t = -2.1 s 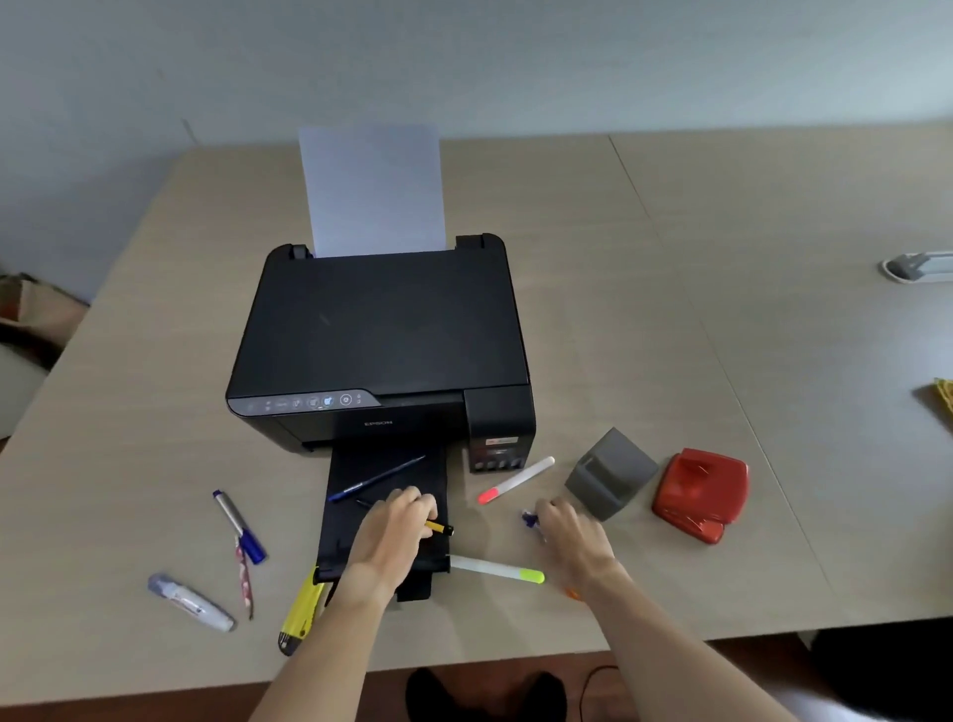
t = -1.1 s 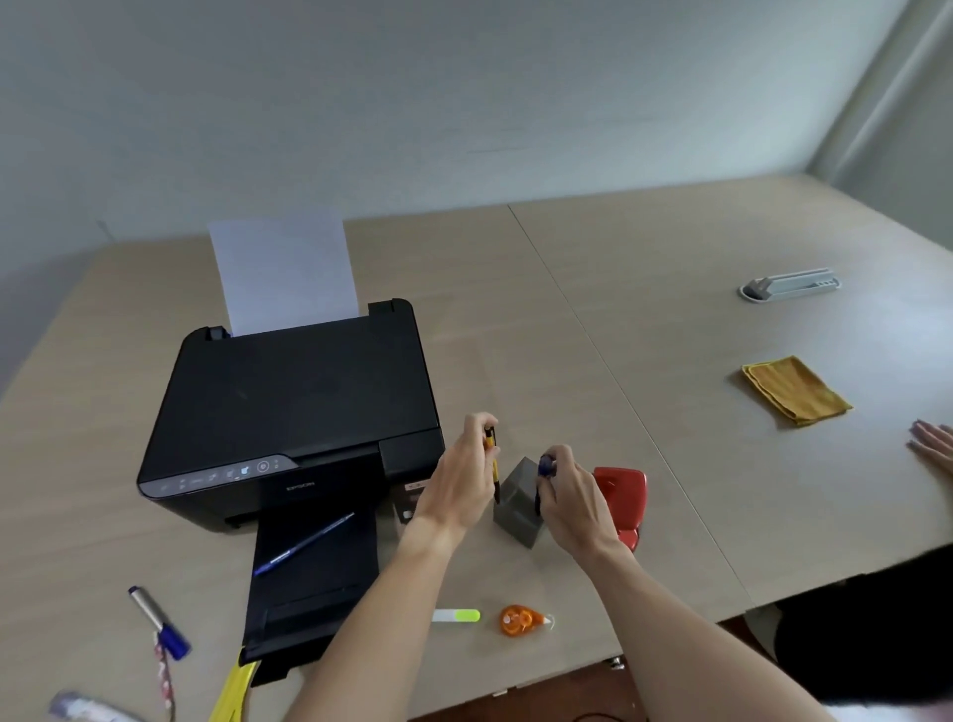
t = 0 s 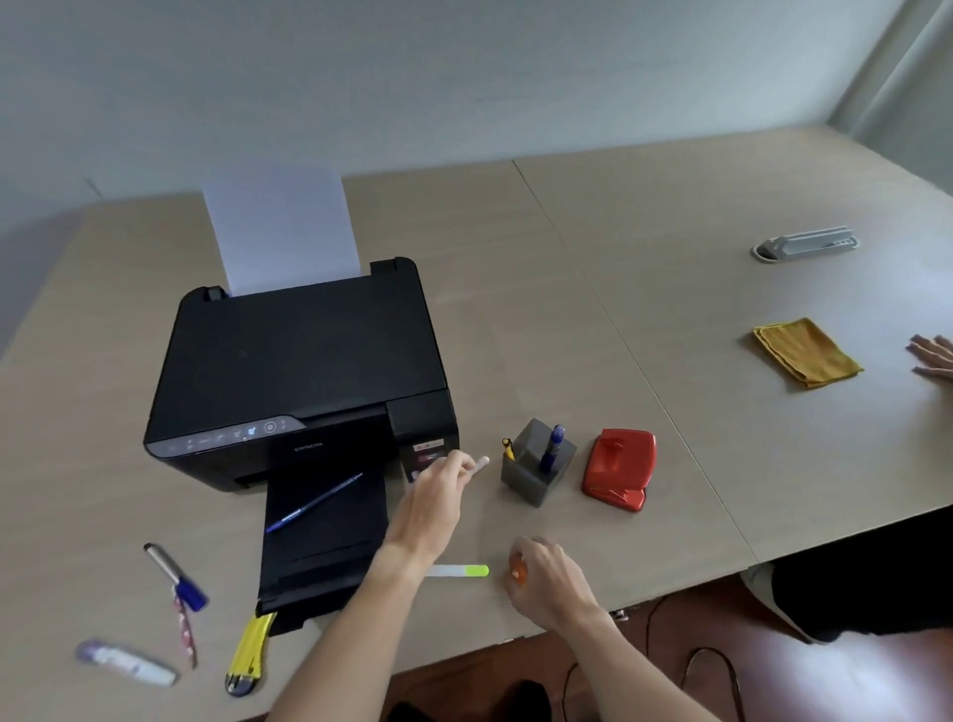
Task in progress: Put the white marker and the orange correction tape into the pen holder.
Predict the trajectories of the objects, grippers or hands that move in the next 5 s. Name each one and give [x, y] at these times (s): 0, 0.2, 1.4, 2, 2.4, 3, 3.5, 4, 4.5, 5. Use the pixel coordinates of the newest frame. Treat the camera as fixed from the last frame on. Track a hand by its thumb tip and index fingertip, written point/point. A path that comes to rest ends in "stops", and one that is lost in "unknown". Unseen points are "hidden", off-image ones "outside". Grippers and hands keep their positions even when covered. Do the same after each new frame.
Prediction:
white marker with yellow-green cap: [451, 570] [450, 571] [540, 457] [556, 452] [573, 449] stops
thin blue ballpoint pen: [314, 503] [314, 503] [429, 512] [487, 423] [512, 413] [540, 446] stops
white marker with pink cap: [472, 469] [472, 469] [472, 469] [472, 469] [470, 470] [468, 471] [458, 478] [457, 485] [455, 483] [521, 439]
orange correction tape: [518, 567] [518, 567] [518, 567] [518, 567] [518, 567] [528, 558] [550, 516] [556, 455] [533, 459] hidden
left hand: [464, 467]/[470, 473] [418, 498]/[423, 507] [406, 499]/[411, 517] [477, 391]/[477, 412] [525, 404]/[521, 421] [455, 471]/[457, 491] [441, 506]/[443, 501] [436, 518]/[441, 515] [444, 477]/[449, 476] [508, 393]/[518, 388]
right hand: [513, 570]/[514, 567] [484, 585]/[482, 567] [577, 435]/[569, 450] [565, 437]/[563, 450] [600, 445]/[599, 465] [521, 565]/[543, 571] [539, 526]/[552, 525] [562, 459]/[567, 448] [529, 460]/[543, 471] [586, 479]/[574, 464]

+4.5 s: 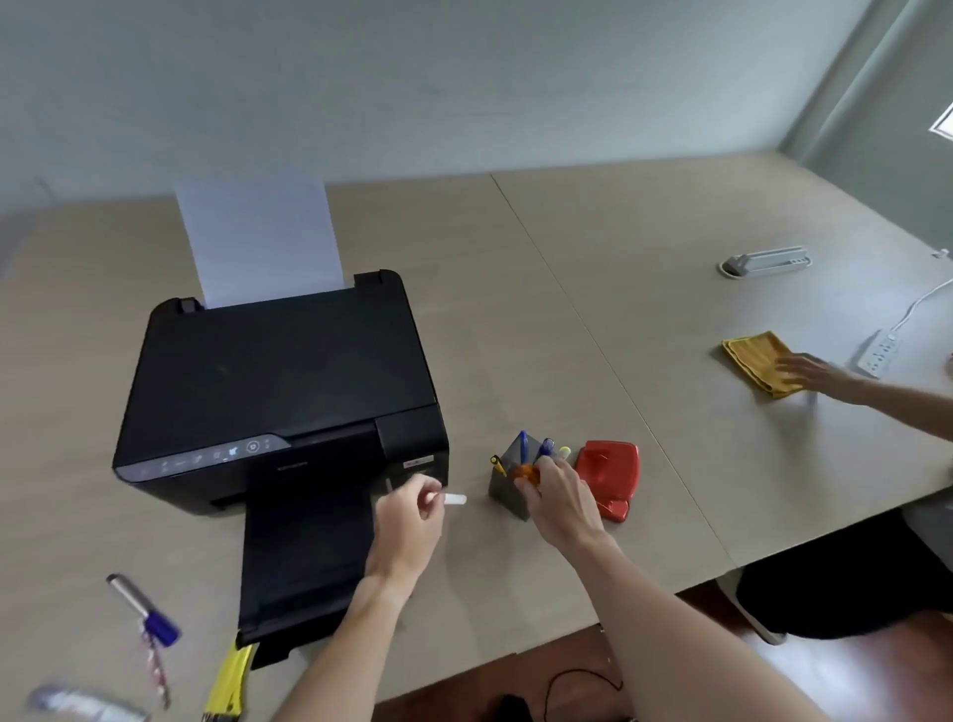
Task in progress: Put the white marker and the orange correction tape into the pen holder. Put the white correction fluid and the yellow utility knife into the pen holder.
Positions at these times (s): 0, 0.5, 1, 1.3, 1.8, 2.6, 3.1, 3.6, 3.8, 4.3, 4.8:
white marker with pink cap: [445, 499] [515, 454] [523, 476] [523, 476] [523, 476] [523, 476] [523, 476] [523, 476] hidden hidden hidden
white correction fluid pen: [86, 706] [86, 706] [86, 706] [86, 706] outside outside [191, 571] [485, 481] [524, 449] [534, 474] [527, 479]
yellow utility knife: [228, 685] [228, 685] [228, 685] [228, 685] [228, 685] outside [300, 570] [572, 476] [576, 473] [539, 470] [539, 470]
left hand: [437, 494]/[442, 493] [505, 409]/[514, 404] [504, 460]/[514, 467] [377, 536]/[387, 553] [133, 688]/[124, 690] outside [190, 597]/[203, 582] [482, 486]/[489, 479] [521, 451]/[526, 432] [530, 460]/[538, 443] [424, 506]/[437, 523]
right hand: [521, 475]/[536, 485] [578, 492]/[565, 477] [589, 539]/[588, 561] [499, 551]/[503, 580] [272, 663]/[267, 640] outside/[180, 705] [295, 558]/[288, 558] [610, 467]/[599, 451] [611, 462]/[603, 453] [602, 482]/[593, 487] [521, 522]/[522, 532]

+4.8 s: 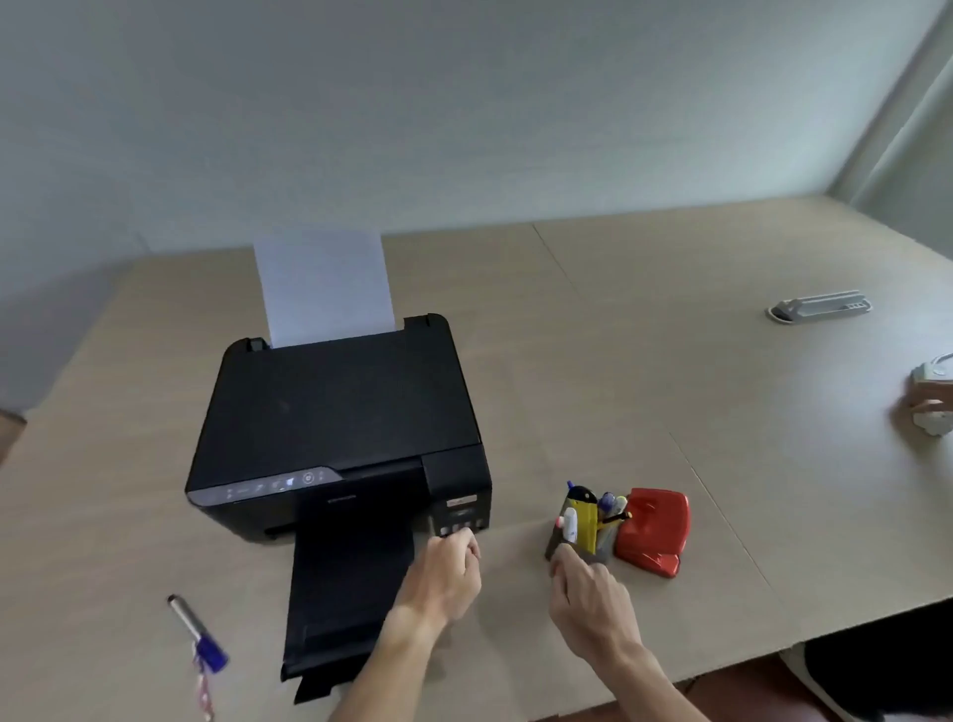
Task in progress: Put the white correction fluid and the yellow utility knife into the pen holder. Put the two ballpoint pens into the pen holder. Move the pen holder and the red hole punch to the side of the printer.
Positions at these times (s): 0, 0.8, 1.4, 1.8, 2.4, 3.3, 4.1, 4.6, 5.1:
pink patterned pen: [203, 686] [196, 682] outside [149, 668] [435, 539] [561, 499] hidden hidden hidden
white pen with blue cap: [197, 633] [197, 633] [164, 674] [170, 637] [463, 532] [612, 524] [596, 530] [596, 530] hidden
gray square pen holder: [584, 539] [584, 539] [584, 539] [584, 539] [584, 539] [584, 539] [584, 539] [575, 535] [547, 458]
red hole punch: [652, 530] [652, 530] [652, 530] [652, 530] [652, 530] [652, 530] [652, 530] [643, 528] [638, 514]
left hand: [461, 548]/[473, 566] [188, 700]/outside outside [108, 719]/[122, 718] [427, 522]/[431, 543] [569, 482]/[570, 488] [589, 523]/[587, 517] [602, 568]/[569, 524] [546, 486]/[527, 423]
right hand: [559, 570]/[560, 581] [189, 632]/[202, 635] [209, 661]/[210, 648] [168, 644]/[185, 644] [477, 515]/[473, 506] [636, 524]/[629, 507] [632, 550]/[631, 543] [672, 545]/[679, 514] [672, 506]/[662, 480]

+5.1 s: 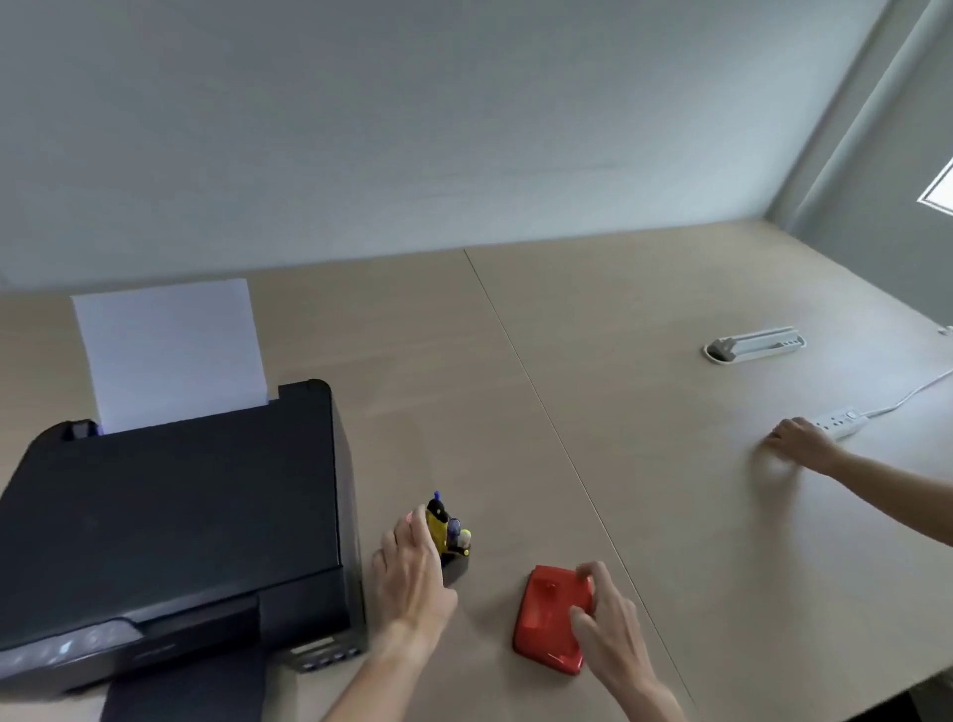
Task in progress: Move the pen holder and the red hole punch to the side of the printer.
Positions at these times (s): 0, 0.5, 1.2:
gray square pen holder: [450, 552] [431, 499] [409, 453]
red hole punch: [552, 618] [504, 529] [464, 451]
left hand: [439, 599]/[421, 517] [409, 512]/[408, 439] [384, 457]/[390, 404]
right hand: [584, 622]/[573, 588] [516, 513]/[524, 485] [464, 430]/[483, 427]

